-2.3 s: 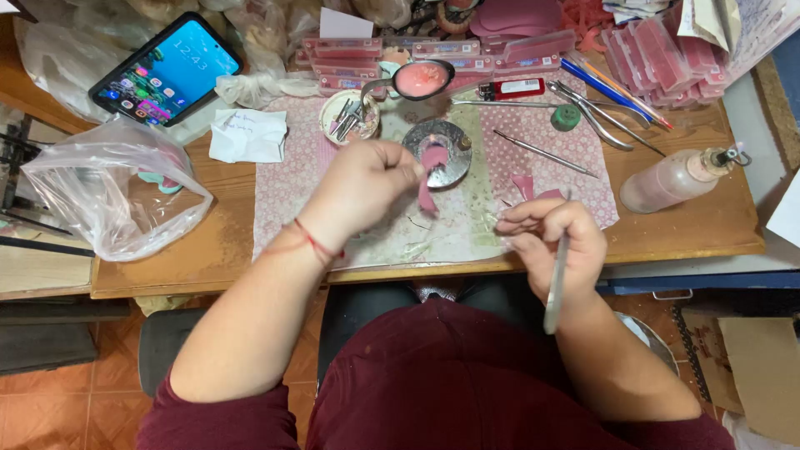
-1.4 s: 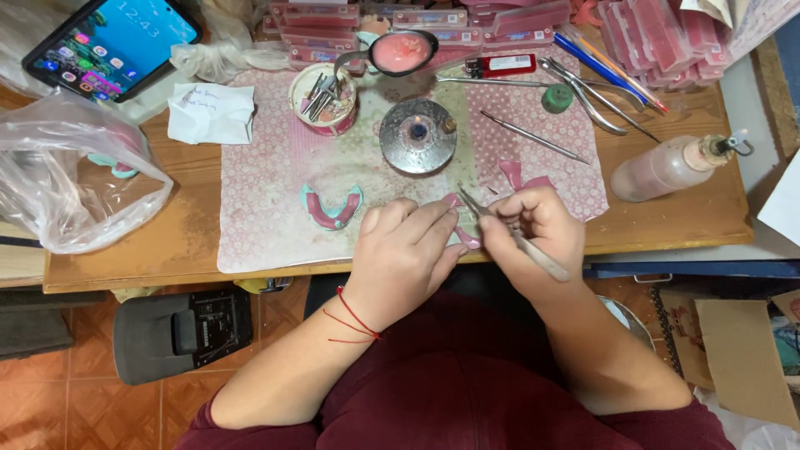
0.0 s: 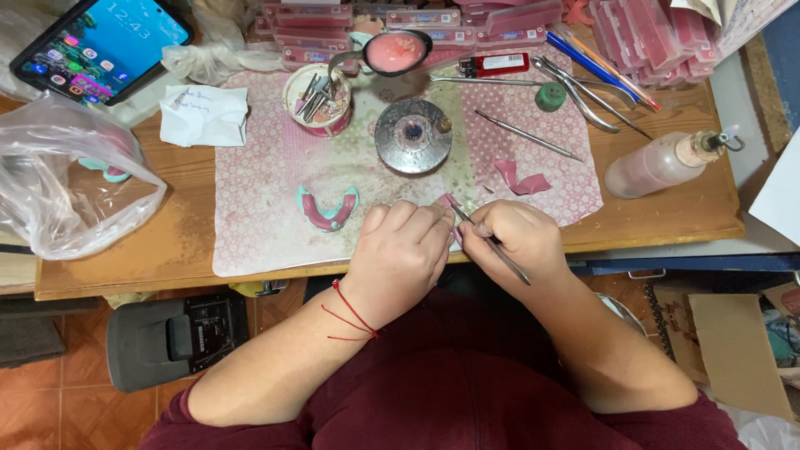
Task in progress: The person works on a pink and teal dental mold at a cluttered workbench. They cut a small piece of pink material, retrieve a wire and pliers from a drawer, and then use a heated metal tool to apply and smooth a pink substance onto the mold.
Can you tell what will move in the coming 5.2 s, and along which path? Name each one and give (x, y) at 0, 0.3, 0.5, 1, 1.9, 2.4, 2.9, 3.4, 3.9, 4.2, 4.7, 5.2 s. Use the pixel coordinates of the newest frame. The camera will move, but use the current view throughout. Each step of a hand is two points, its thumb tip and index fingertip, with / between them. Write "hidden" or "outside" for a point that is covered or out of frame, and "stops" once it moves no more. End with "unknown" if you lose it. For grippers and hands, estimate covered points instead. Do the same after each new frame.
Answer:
curved pink wax strip: (452, 214) (451, 213) (450, 212) (448, 220) (423, 254) (548, 307) (621, 356) (635, 395) (679, 377) (615, 346) (355, 356) (258, 355)
flat steel scalpel: (490, 243) (487, 241) (487, 242) (505, 243) (552, 137) stops
pink wax offcut: (520, 180) (520, 180) (520, 180) (520, 180) (513, 167) (649, 357) hidden hidden hidden hidden hidden hidden
left hand: (448, 231)/(446, 220) (447, 228)/(446, 221) (446, 228)/(445, 218) (451, 234)/(444, 216) (429, 265)/(427, 256) (540, 319)/(528, 307) (631, 362)/(626, 368) (665, 394)/(647, 404) (697, 411)/(703, 382) (618, 358)/(616, 359) (339, 363)/(345, 372) (257, 346)/(256, 356)
right hand: (465, 219)/(483, 235) (464, 220)/(482, 235) (465, 219)/(483, 234) (473, 226)/(482, 229) (519, 191)/(512, 175) (658, 358)/(640, 355) (638, 364)/(633, 367) (726, 420)/(724, 415) (745, 397)/(730, 390) (614, 338)/(611, 333) (364, 342)/(366, 350) (259, 352)/(261, 354)

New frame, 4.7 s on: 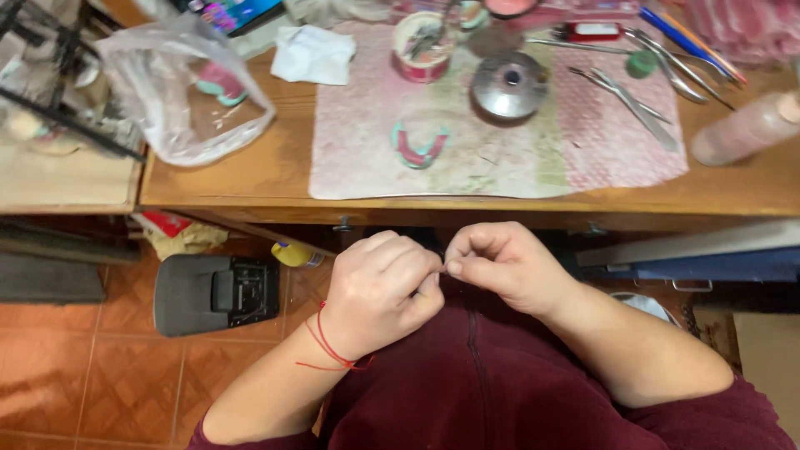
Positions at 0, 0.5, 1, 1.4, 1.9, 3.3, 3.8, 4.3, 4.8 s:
curved pink wax strip: (442, 267) (345, 264) (338, 258) (366, 247) (405, 231) (423, 167) hidden hidden hidden
pink and teal U-shaped dental mold: (419, 151) (419, 151) (419, 151) (419, 151) (419, 151) (420, 172) (419, 166) (422, 169) (432, 158)
left hand: (436, 263)/(438, 275) (342, 259)/(341, 267) (318, 251)/(324, 265) (283, 258)/(284, 274) (396, 229)/(395, 238) (421, 190)/(418, 138) (420, 178)/(414, 170) (420, 174)/(415, 171) (424, 153)/(426, 158)
right hand: (447, 262)/(448, 270) (349, 258)/(349, 261) (344, 254)/(354, 263) (388, 236)/(388, 235) (406, 229)/(410, 233) (435, 158)/(438, 164) (436, 161)/(440, 167) (446, 158)/(447, 150) (460, 153)/(462, 135)

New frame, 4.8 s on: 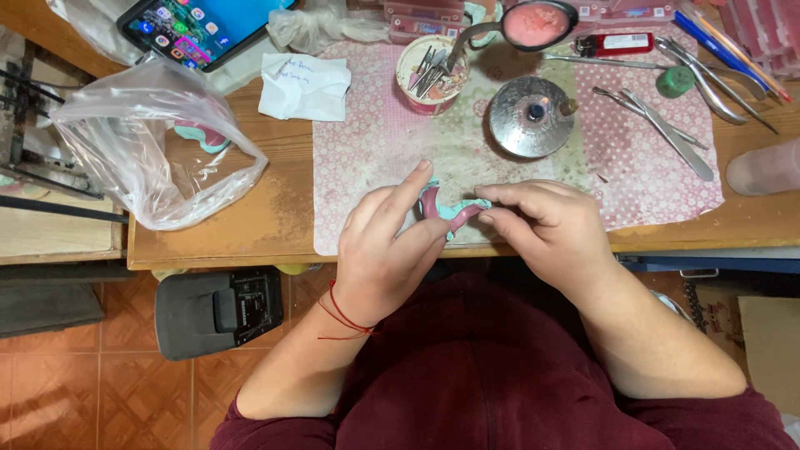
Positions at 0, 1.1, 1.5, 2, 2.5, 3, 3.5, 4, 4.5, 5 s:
pink and teal U-shaped dental mold: (449, 216) (465, 166) (464, 169) (463, 170) (479, 192) (521, 229) (502, 231) (499, 233) (413, 195) (414, 194)
plastic alcohol torch bottle: (765, 170) (601, 202) (510, 219) (514, 220) outside outside stops
left hand: (441, 216)/(445, 226) (460, 178)/(445, 145) (457, 178)/(440, 150) (453, 180)/(438, 154) (474, 209)/(449, 151) (512, 244)/(512, 181) (503, 256)/(497, 177) (496, 259)/(486, 187) (428, 222)/(391, 154) (443, 307)/(394, 251)
right hand: (481, 212)/(483, 193) (573, 233)/(616, 185) (483, 247)/(506, 192) (490, 246)/(509, 197) (777, 164)/outside (565, 303)/(602, 235) (569, 320)/(613, 245) (556, 331)/(510, 240) (705, 265)/(693, 261) (638, 282)/(623, 261)

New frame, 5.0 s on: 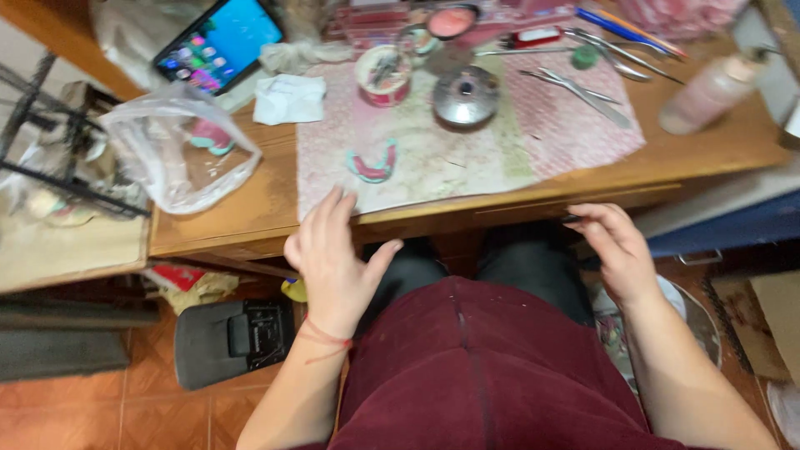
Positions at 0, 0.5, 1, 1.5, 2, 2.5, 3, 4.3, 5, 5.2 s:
wooden tool drawer: (581, 206) (613, 272) (604, 273) stops
thin wire loop: hidden hidden hidden hidden (638, 215) (612, 252) (575, 304) (610, 261) (546, 327) (548, 331)
left hand: (401, 244)/(354, 196) (437, 315)/(423, 279) (472, 332)/(449, 346) (471, 323)/(468, 319) (503, 316)/(501, 315) (557, 288)/(559, 265) (578, 262)/(586, 253) (575, 314)/(573, 311) (562, 289)/(573, 280) (558, 290)/(565, 292)
right hand: (585, 225)/(572, 211) (630, 384)/(607, 354) (690, 252)/(673, 249) (610, 252)/(588, 230) (642, 256)/(614, 247) (645, 274)/(655, 285) (619, 292)/(607, 284) (622, 248)/(608, 237) (580, 297)/(567, 289) (580, 297)/(568, 290)

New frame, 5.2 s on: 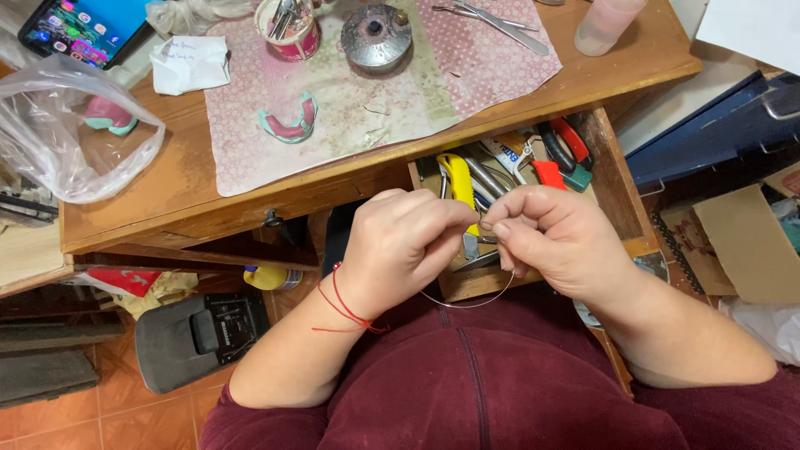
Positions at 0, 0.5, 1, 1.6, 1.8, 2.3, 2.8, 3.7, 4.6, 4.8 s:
thin wire loop: (466, 266) (465, 263) (432, 242) (433, 268) (427, 279) (408, 241) (425, 224) (409, 210) (449, 218) (458, 216)
red and black cutting pliers: (564, 144) (564, 144) (564, 144) (548, 137) (548, 147) (617, 184) (514, 230) (497, 230) (510, 250) (515, 249)
left hand: (466, 222)/(473, 222) (455, 214)/(471, 216) (438, 202)/(453, 197) (441, 209)/(446, 211) (435, 214)/(433, 222) (397, 225)/(417, 210) (430, 223)/(441, 186) (441, 238)/(458, 203) (482, 248)/(482, 246) (490, 245)/(488, 249)
right hand: (498, 229)/(487, 225) (497, 217)/(488, 213) (511, 188)/(508, 180) (545, 150)/(564, 144) (556, 164)/(580, 163) (612, 242)/(611, 219) (546, 262)/(504, 245) (538, 257)/(504, 253) (524, 237)/(521, 222) (528, 239)/(526, 224)

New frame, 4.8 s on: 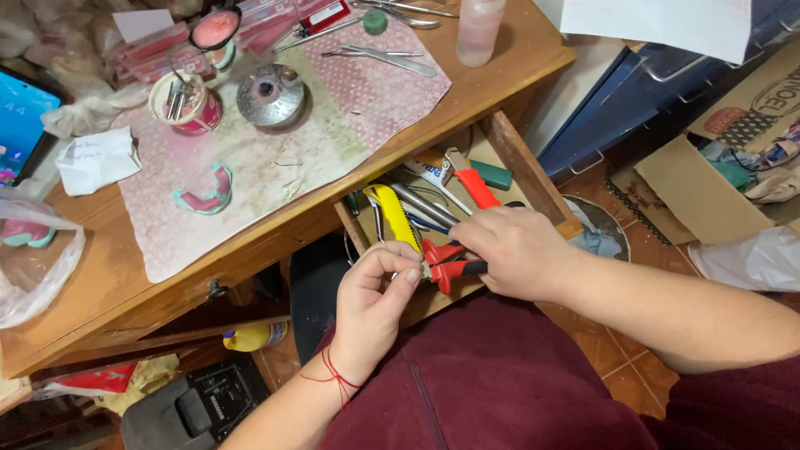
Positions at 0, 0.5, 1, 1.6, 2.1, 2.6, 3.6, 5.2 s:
pink and teal U-shaped dental mold: (208, 196) (208, 196) (208, 196) (208, 196) (208, 196) (209, 206) (163, 177) (226, 212)
plastic alcohol torch bottle: (480, 27) (480, 27) (480, 27) (480, 27) (464, 57) (450, 83) (262, 200) hidden
wooden tool drawer: (456, 215) (456, 215) (450, 210) (402, 166) hidden hidden hidden hidden
red and black cutting pliers: (449, 265) (486, 172) (474, 154) hidden hidden hidden hidden hidden
left hand: (416, 271)/(417, 274) (467, 256)/(460, 255) (408, 235)/(405, 244) (147, 247)/(150, 246) (130, 238)/(122, 223) (236, 209)/(171, 195) (167, 199)/(97, 148) (171, 229)/(144, 215)
right hand: (461, 250)/(455, 237) (494, 207)/(514, 152) (511, 279)/(480, 192) (422, 166)/(468, 90) unknown

